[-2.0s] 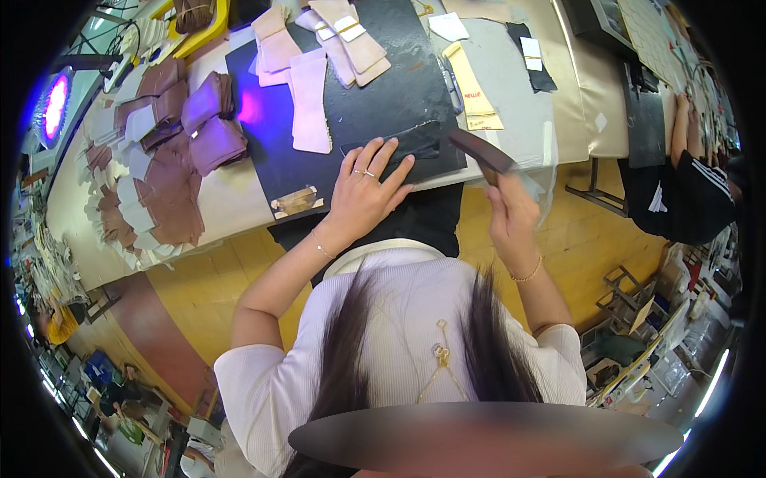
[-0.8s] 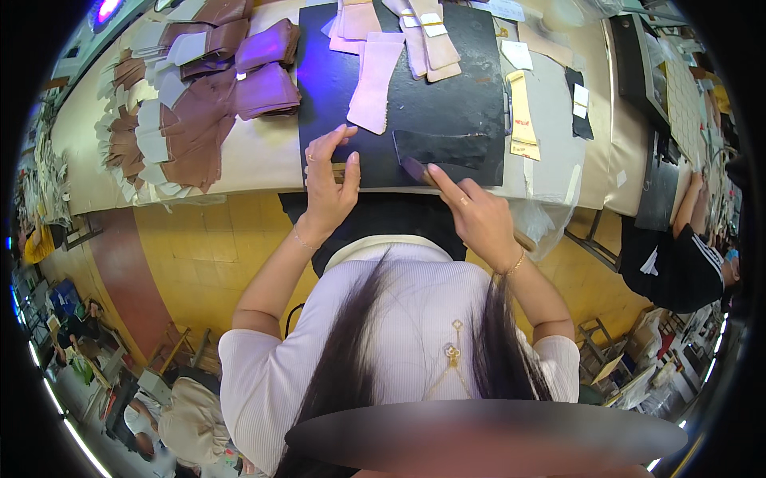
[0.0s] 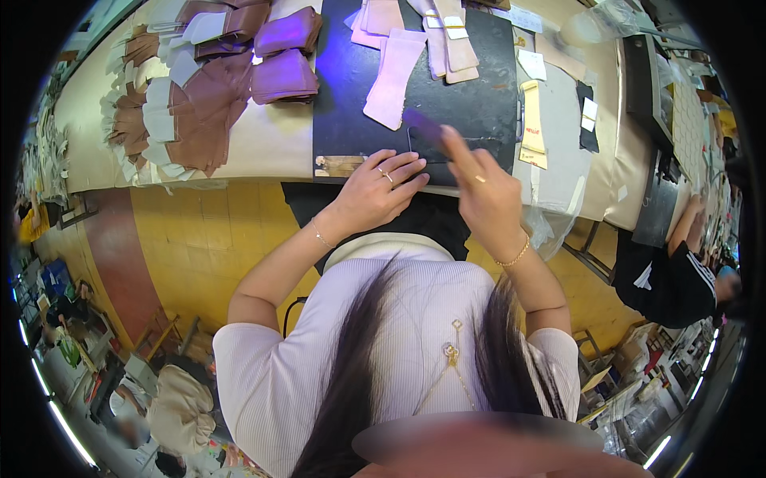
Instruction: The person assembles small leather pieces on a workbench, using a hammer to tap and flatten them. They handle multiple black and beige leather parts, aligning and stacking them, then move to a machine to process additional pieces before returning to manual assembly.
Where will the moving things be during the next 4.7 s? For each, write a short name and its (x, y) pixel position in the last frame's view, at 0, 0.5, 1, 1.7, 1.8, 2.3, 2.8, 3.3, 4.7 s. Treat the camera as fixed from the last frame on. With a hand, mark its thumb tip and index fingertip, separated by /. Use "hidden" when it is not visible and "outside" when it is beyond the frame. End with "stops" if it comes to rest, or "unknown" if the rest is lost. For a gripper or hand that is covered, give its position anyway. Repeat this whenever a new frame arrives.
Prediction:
wooden-handled hammer: (446, 146) (479, 143) (492, 150) (516, 171) (508, 169) (509, 176) (499, 177) (488, 175) (459, 170)
left hand: (408, 194)/(424, 178) (415, 189)/(426, 174) (426, 183)/(441, 159) (425, 184)/(437, 161) (422, 185)/(434, 164) (413, 189)/(422, 175) (411, 189)/(422, 175) (409, 194)/(420, 180) (397, 179)/(404, 164)
right hand: (450, 162)/(441, 121) (468, 161)/(469, 121) (493, 173)/(496, 137) (508, 183)/(512, 152) (510, 189)/(513, 158) (513, 193)/(518, 163) (502, 197)/(502, 166) (494, 195)/(491, 163) (460, 187)/(455, 150)

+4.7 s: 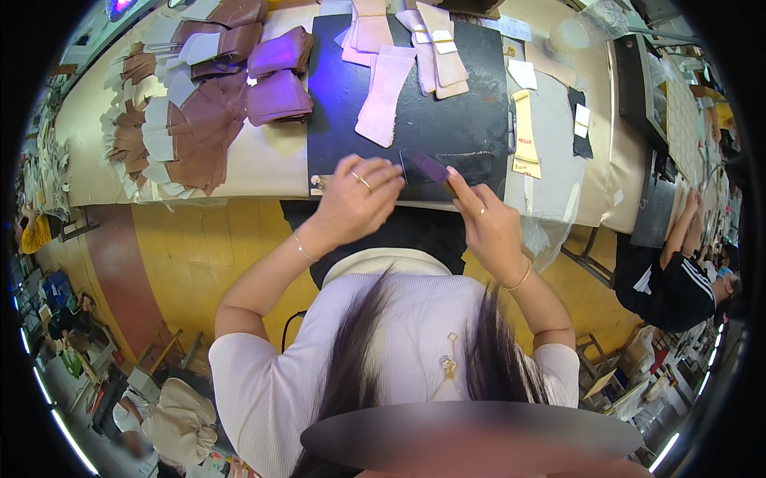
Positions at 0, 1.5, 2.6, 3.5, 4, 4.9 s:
wooden-handled hammer: (451, 185) (463, 173) (505, 195) (528, 196) (570, 179) (570, 179)
black leather piece with tan backing: (446, 170) (446, 170) (446, 170) (457, 167) (467, 186) (512, 278)
left hand: (391, 195)/(398, 181) (416, 180)/(407, 142) (437, 179)/(438, 151) (441, 175)/(442, 155) (451, 193)/(444, 181) (442, 155)/(445, 143)
right hand: (453, 201)/(446, 166) (464, 193)/(461, 158) (500, 209)/(508, 179) (515, 204)/(526, 178) (506, 183)/(515, 167) (533, 302)/(547, 284)

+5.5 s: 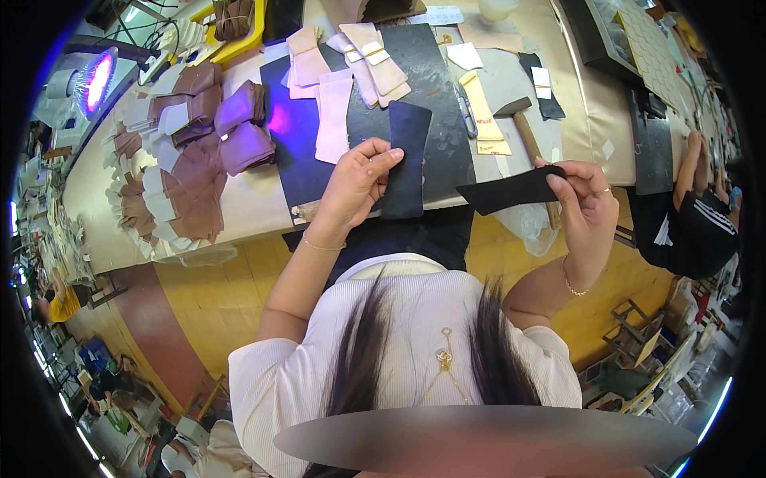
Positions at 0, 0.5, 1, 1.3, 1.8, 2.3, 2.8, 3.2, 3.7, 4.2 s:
black leather piece with tan backing: (510, 190) (422, 191) (400, 158) (392, 156) (407, 153) (395, 152) (395, 153) (401, 150) (396, 146) (395, 173)
black leather piece with tan backing: (406, 160) (419, 154) (399, 160) (397, 158) (411, 156) (400, 153) (401, 156) (403, 153) (395, 148) (396, 175)
yellow rubber band: (445, 38) (445, 38) (445, 38) (449, 39) (432, 155) (476, 144) (428, 154) hidden hidden hidden
white paper label: (464, 56) (464, 56) (464, 56) (464, 56) (464, 56) (464, 56) (464, 56) (464, 56) (484, 47) (405, 144)
left hand: (397, 155)/(397, 154) (404, 158)/(409, 151) (394, 170)/(393, 155) (383, 158)/(393, 152) (393, 147)/(400, 146) (381, 141)/(393, 144) (382, 147)/(396, 147) (390, 147)/(397, 148) (388, 146)/(390, 142) (396, 149)/(399, 142)
right hand: (553, 177)/(559, 159) (452, 149)/(453, 138) (465, 56)/(468, 52) (447, 34)/(455, 34) (436, 150)/(437, 157) (475, 133)/(477, 121) (437, 152)/(443, 120) (473, 89)/(491, 62) (475, 54)/(485, 60) (433, 135)/(435, 117)

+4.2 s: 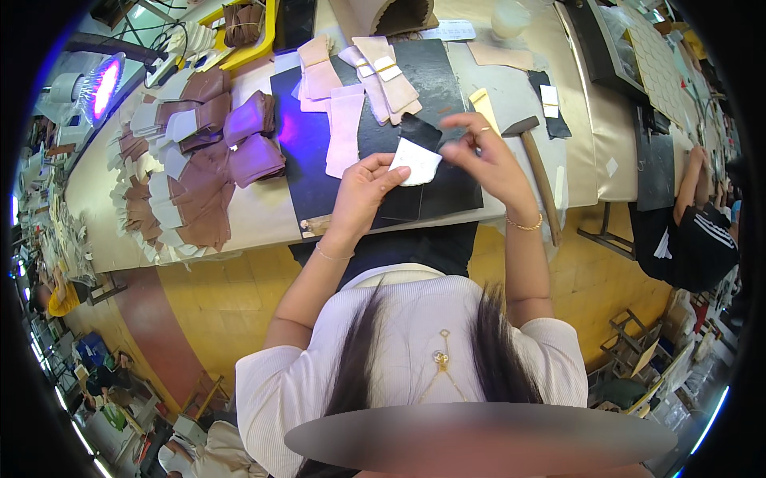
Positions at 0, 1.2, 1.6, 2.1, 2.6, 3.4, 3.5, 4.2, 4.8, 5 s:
black leather piece with tan backing: (405, 191) (413, 162) (438, 182) (487, 147) (564, 120) (564, 120) (564, 120) hidden hidden hidden
black leather piece with tan backing: (405, 192) (414, 162) (436, 180) (476, 145) (539, 114) hidden hidden hidden hidden hidden
yellow rubber band: hidden (452, 152) (466, 171) (519, 119) hidden hidden hidden hidden hidden hidden
white paper label: (415, 163) (401, 137) (430, 184) (499, 127) (559, 110) (559, 110) (559, 110) hidden hidden hidden
left hand: (406, 167)/(408, 160) (388, 144)/(397, 132) (420, 185)/(416, 178) (486, 132)/(475, 113) (508, 199)/(521, 161) (389, 173)/(342, 140) (390, 172)/(346, 138) (609, 229)/(605, 208) (556, 430)/(557, 421) outside
right hand: (443, 154)/(445, 135) (545, 170)/(508, 132) (434, 196)/(449, 132) (519, 181)/(529, 168) (606, 246)/(607, 234) (648, 352)/(649, 338) (649, 358)/(650, 344) unknown

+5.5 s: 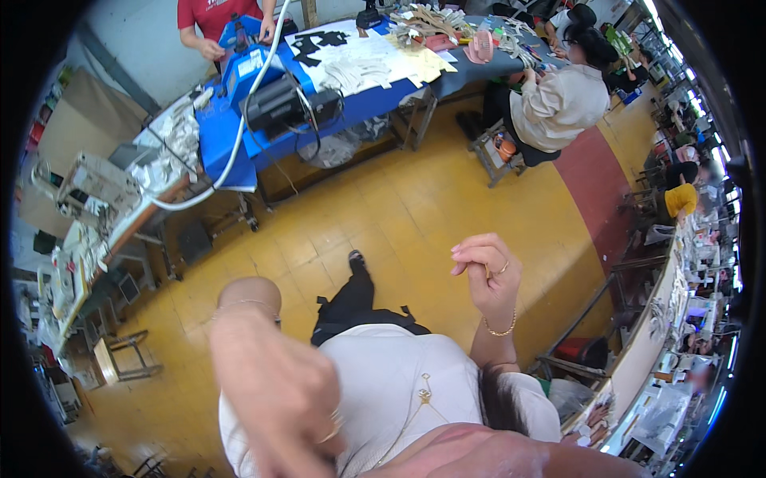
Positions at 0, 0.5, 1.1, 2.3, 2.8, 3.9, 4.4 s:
left hand: outside (376, 136)/(384, 126) (372, 55)/(355, 60) (355, 61)/(336, 69) (356, 64)/(335, 74) (364, 66)/(346, 72) (324, 59)/(337, 60)
right hand: (468, 252)/(456, 254) (391, 73)/(385, 73) (337, 58)/(353, 59) (331, 54)/(338, 60) (334, 53)/(340, 54) (342, 58)/(349, 59) (346, 47)/(337, 50)

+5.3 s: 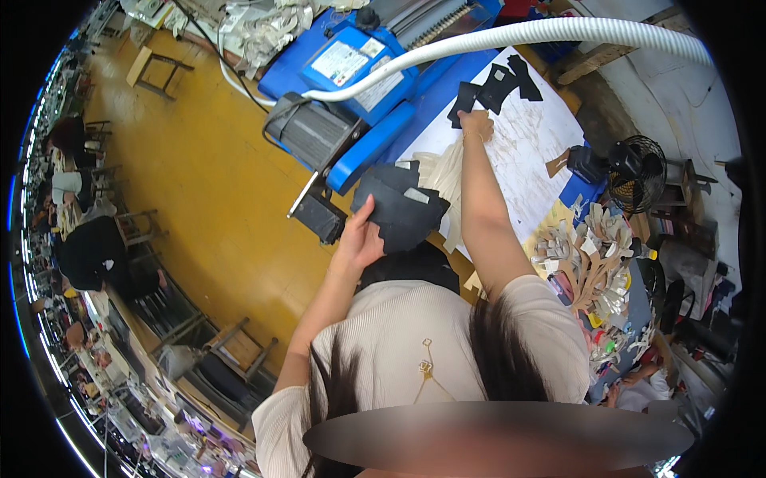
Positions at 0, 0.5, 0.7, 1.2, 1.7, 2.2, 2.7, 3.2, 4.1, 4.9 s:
fanned stack of black leather pieces: (400, 207) (398, 200) (408, 200) (411, 206) (394, 210) (393, 212) (412, 195) (423, 198) (421, 205) (410, 218)
plain black leather piece: (463, 104) (474, 114) (463, 167) (408, 205) (392, 209) (392, 212) (412, 198) hidden hidden hidden
black leather piece with white sticker: (497, 88) (497, 88) (497, 88) (497, 88) (490, 87) (486, 90) (469, 139) (421, 195) (424, 203) (405, 222)
narrow black leather piece: (524, 78) (524, 78) (524, 78) (524, 78) (524, 78) (524, 78) (524, 78) (524, 78) (524, 78) (559, 144)
left hand: (368, 196)/(396, 190) (366, 186)/(394, 182) (357, 175)/(405, 180) (353, 183)/(403, 187) (342, 197)/(384, 193) (344, 199)/(384, 194) (365, 174)/(408, 177) (368, 177)/(416, 179) (374, 187)/(413, 186) (357, 209)/(402, 201)
right hand: (458, 113)/(479, 115) (475, 114)/(479, 103) (472, 161)/(466, 146) (485, 103)/(496, 106) (488, 90)/(502, 98) (486, 81)/(488, 86) (482, 158)/(475, 142) (451, 192)/(455, 166) (531, 128)/(536, 122) (580, 118)/(575, 134)

